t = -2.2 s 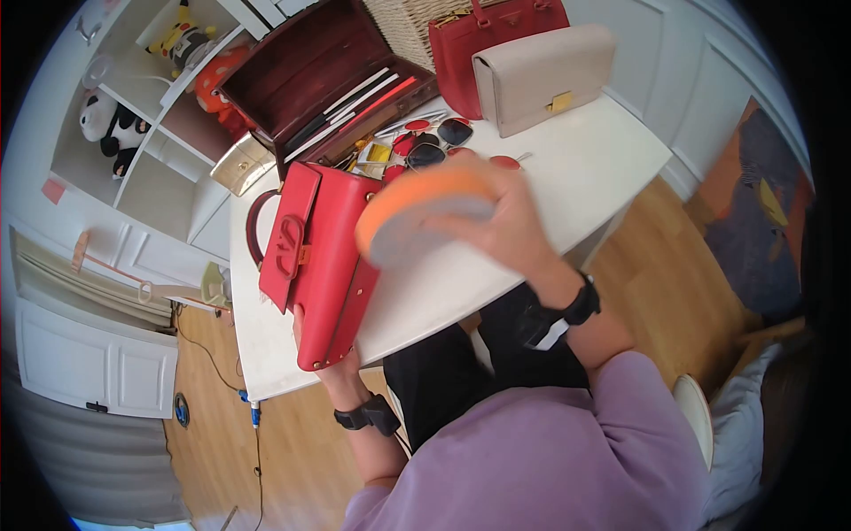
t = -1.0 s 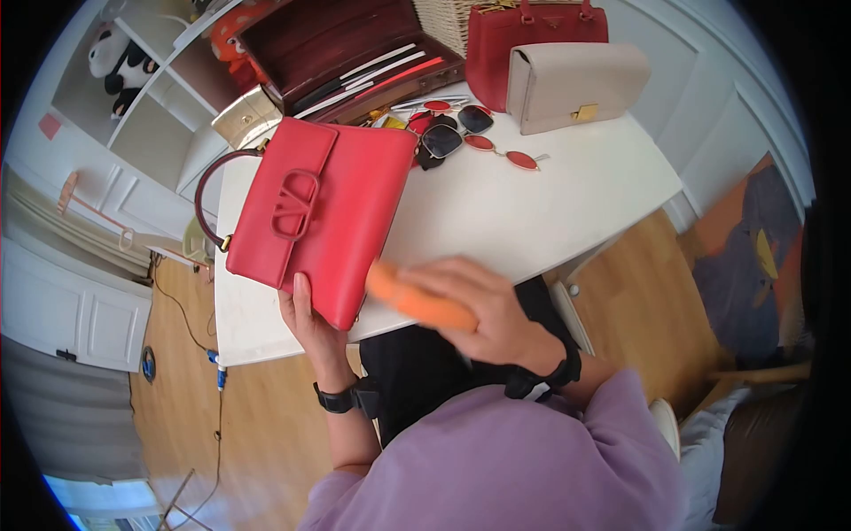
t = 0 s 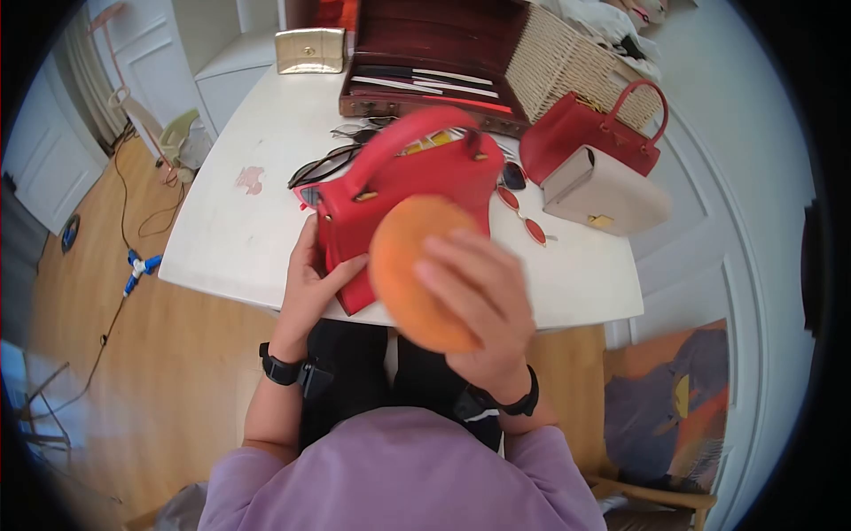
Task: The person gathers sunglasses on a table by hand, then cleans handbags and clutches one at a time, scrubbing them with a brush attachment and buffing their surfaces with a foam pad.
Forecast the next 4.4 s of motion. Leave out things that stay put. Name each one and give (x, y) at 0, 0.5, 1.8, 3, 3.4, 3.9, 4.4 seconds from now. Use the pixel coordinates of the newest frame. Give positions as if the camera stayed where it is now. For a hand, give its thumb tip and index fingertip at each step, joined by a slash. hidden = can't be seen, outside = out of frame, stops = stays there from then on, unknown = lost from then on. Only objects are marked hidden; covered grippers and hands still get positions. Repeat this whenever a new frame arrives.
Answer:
red handbag with V logo: (386, 206) (346, 224) (409, 204) (407, 199) (410, 202) (415, 199) (409, 203)
orange and gray foam pad: (431, 273) (369, 264) (461, 263) (458, 248) (434, 275) (430, 285) (497, 243)
left hand: (360, 255)/(337, 203) (360, 264)/(332, 205) (383, 280)/(350, 207) (375, 261)/(344, 201) (353, 243)/(337, 200) stops
right hand: (418, 315)/(398, 280) (375, 304)/(329, 281) (448, 303)/(435, 267) (461, 287)/(459, 254) (442, 296)/(445, 262) (441, 298)/(448, 262) (492, 266)/(518, 229)

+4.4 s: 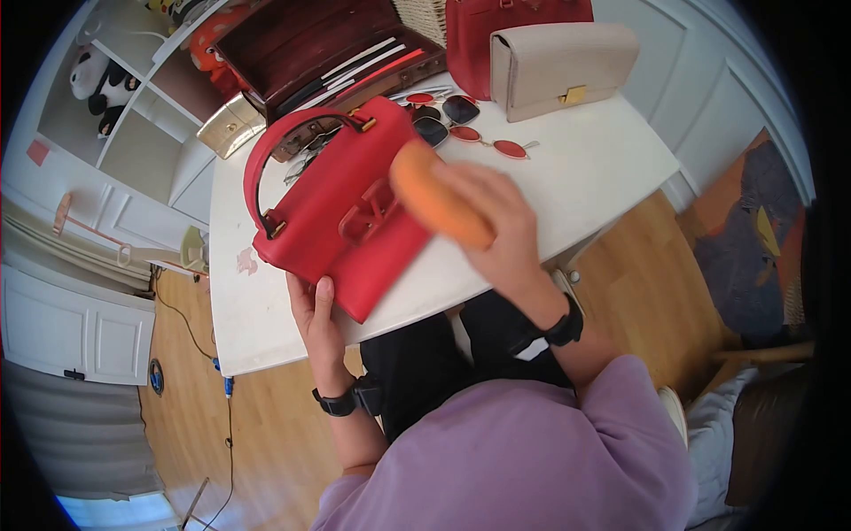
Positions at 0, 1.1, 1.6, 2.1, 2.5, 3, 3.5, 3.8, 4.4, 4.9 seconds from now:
orange and gray foam pad: (441, 196) (427, 249) (421, 285) (403, 220) (401, 225) (438, 242) (447, 246) (400, 231) (429, 283) (422, 311)
right hand: (456, 219)/(449, 171) (446, 276)/(410, 252) (440, 308)/(416, 261) (412, 241)/(428, 180) (396, 270)/(384, 192) (471, 271)/(427, 247) (488, 277)/(443, 252) (443, 266)/(396, 251) (463, 313)/(421, 297) (459, 336)/(417, 336)

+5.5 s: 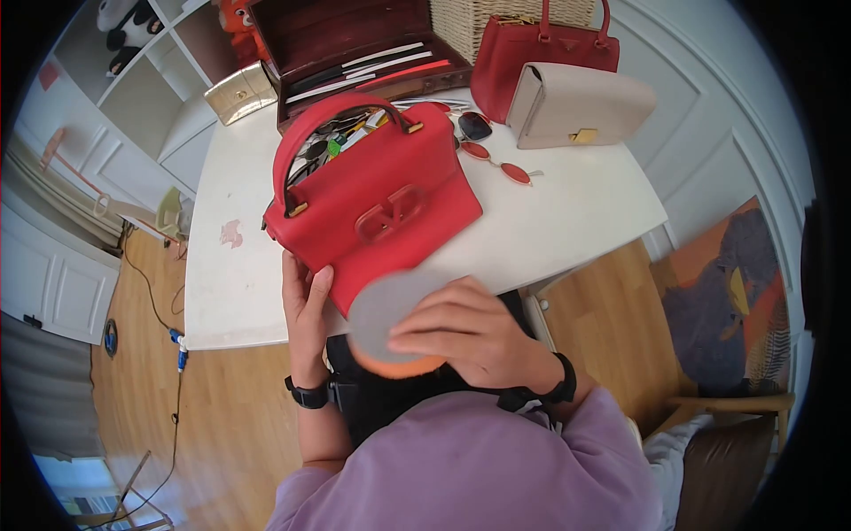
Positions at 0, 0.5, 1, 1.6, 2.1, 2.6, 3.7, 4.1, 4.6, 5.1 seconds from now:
red handbag with V logo: (375, 203) (372, 205) (369, 201) (384, 225) (404, 283) (416, 268) (400, 243) (379, 226) (362, 207) (364, 195)
orange and gray foam pad: (403, 323) (475, 219) (414, 305) (471, 307) (361, 265) (397, 172) (504, 148) (498, 206) (398, 272) (360, 270)
left hand: (328, 267)/(307, 227) (331, 265)/(305, 226) (349, 275)/(294, 229) (346, 281)/(305, 236) (347, 302)/(339, 272) (351, 305)/(349, 286) (342, 280)/(320, 243) (324, 269)/(301, 237) (324, 263)/(297, 230) (324, 265)/(281, 230)
right hand: (436, 339)/(404, 327) (496, 243)/(483, 210) (433, 313)/(402, 289) (501, 330)/(486, 276) (382, 250)/(335, 169) (420, 180)/(383, 164) (512, 196)/(501, 155) (492, 236)/(491, 200) (427, 300)/(395, 284) (380, 317)/(349, 305)

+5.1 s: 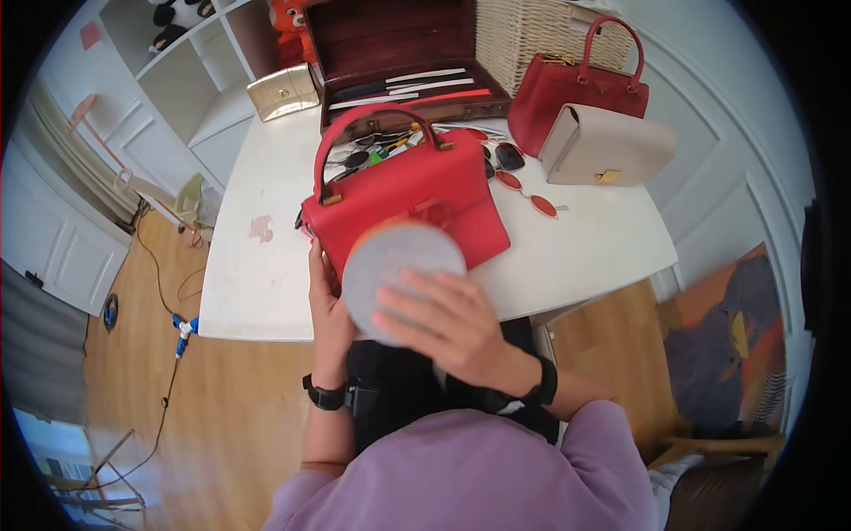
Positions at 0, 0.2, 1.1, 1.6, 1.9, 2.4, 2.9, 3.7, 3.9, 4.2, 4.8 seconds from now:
orange and gray foam pad: (403, 280) (394, 291) (432, 229) (421, 248) (409, 315) (453, 227) (424, 268) (418, 305) (466, 261) (487, 267) (455, 302)
left hand: (360, 272)/(320, 232) (357, 274)/(322, 236) (361, 263)/(334, 228) (340, 255)/(317, 222) stops
right hand: (415, 327)/(389, 311) (405, 346)/(382, 331) (447, 286)/(419, 267) (430, 300)/(408, 280) (421, 357)/(402, 343) (470, 260)/(460, 215) (435, 291)/(430, 253) (454, 312)/(422, 302) (497, 276)/(465, 269) (508, 287)/(484, 271) (476, 308)/(477, 275)

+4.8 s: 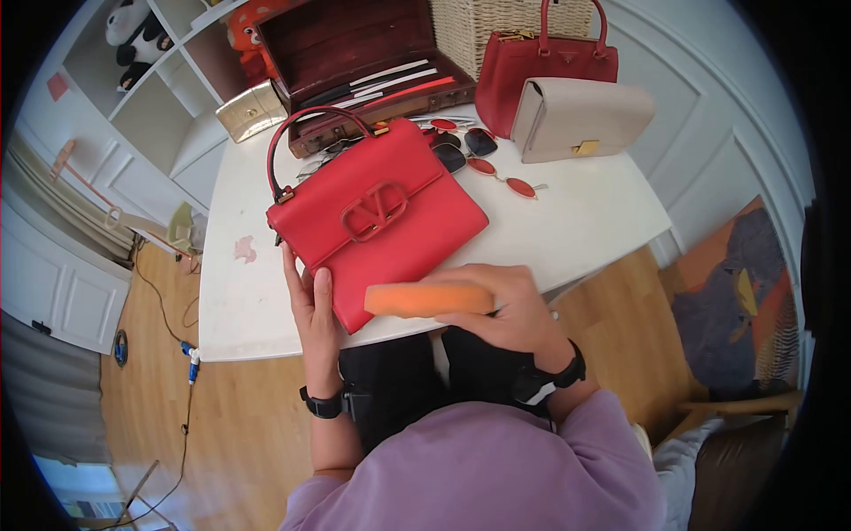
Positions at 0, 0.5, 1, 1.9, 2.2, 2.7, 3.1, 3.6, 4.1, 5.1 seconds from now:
red handbag with V logo: (375, 216) (366, 218) (350, 225) (340, 226) (327, 230) (493, 131) (615, 155) (604, 149) stops
orange and gray foam pad: (429, 300) (464, 239) (467, 240) (543, 151) (440, 261) (452, 280) (469, 261) (467, 261) (454, 265) (467, 265)
left hand: (320, 270)/(288, 240) (325, 269)/(296, 241) (301, 274)/(302, 256) (284, 272)/(293, 254) (273, 282)/(288, 258) (423, 178)/(400, 129) (587, 165)/(581, 129) (578, 168)/(557, 121) (555, 176)/(539, 166) (368, 206)/(377, 171)
right hand: (452, 303)/(448, 269) (485, 269)/(473, 238) (483, 263)/(485, 245) (536, 179)/(540, 168) (448, 302)/(448, 271) (484, 304)/(478, 275) (493, 284)/(487, 251) (489, 285)/(484, 257) (485, 293)/(476, 262) (481, 289)/(476, 260)

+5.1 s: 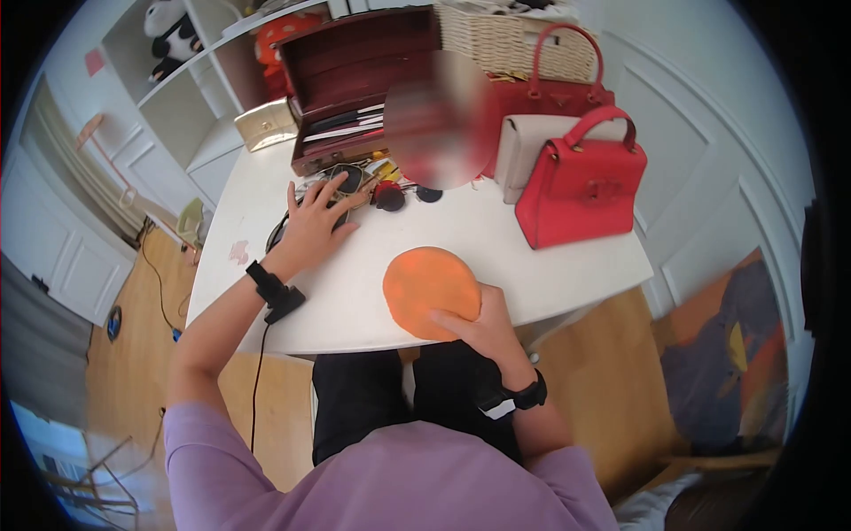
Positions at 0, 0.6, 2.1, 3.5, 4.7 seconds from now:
orange and gray foam pad: (431, 293) (405, 200) (433, 177) (406, 168) (406, 168)
gold clutch: (266, 123) (266, 123) (330, 258) (341, 248) (349, 165)
black brush attachment with white bristles: (347, 178) (271, 203) (271, 203) (418, 128) (408, 178)
left hand: (350, 228)/(362, 197) (259, 167)/(250, 161) (309, 261)/(301, 218) (322, 269)/(291, 216) (322, 173)/(322, 165)
right hand: (434, 316)/(436, 289) (441, 211)/(405, 193) (468, 199)/(443, 178) (410, 123)/(393, 120) (378, 199)/(378, 161)

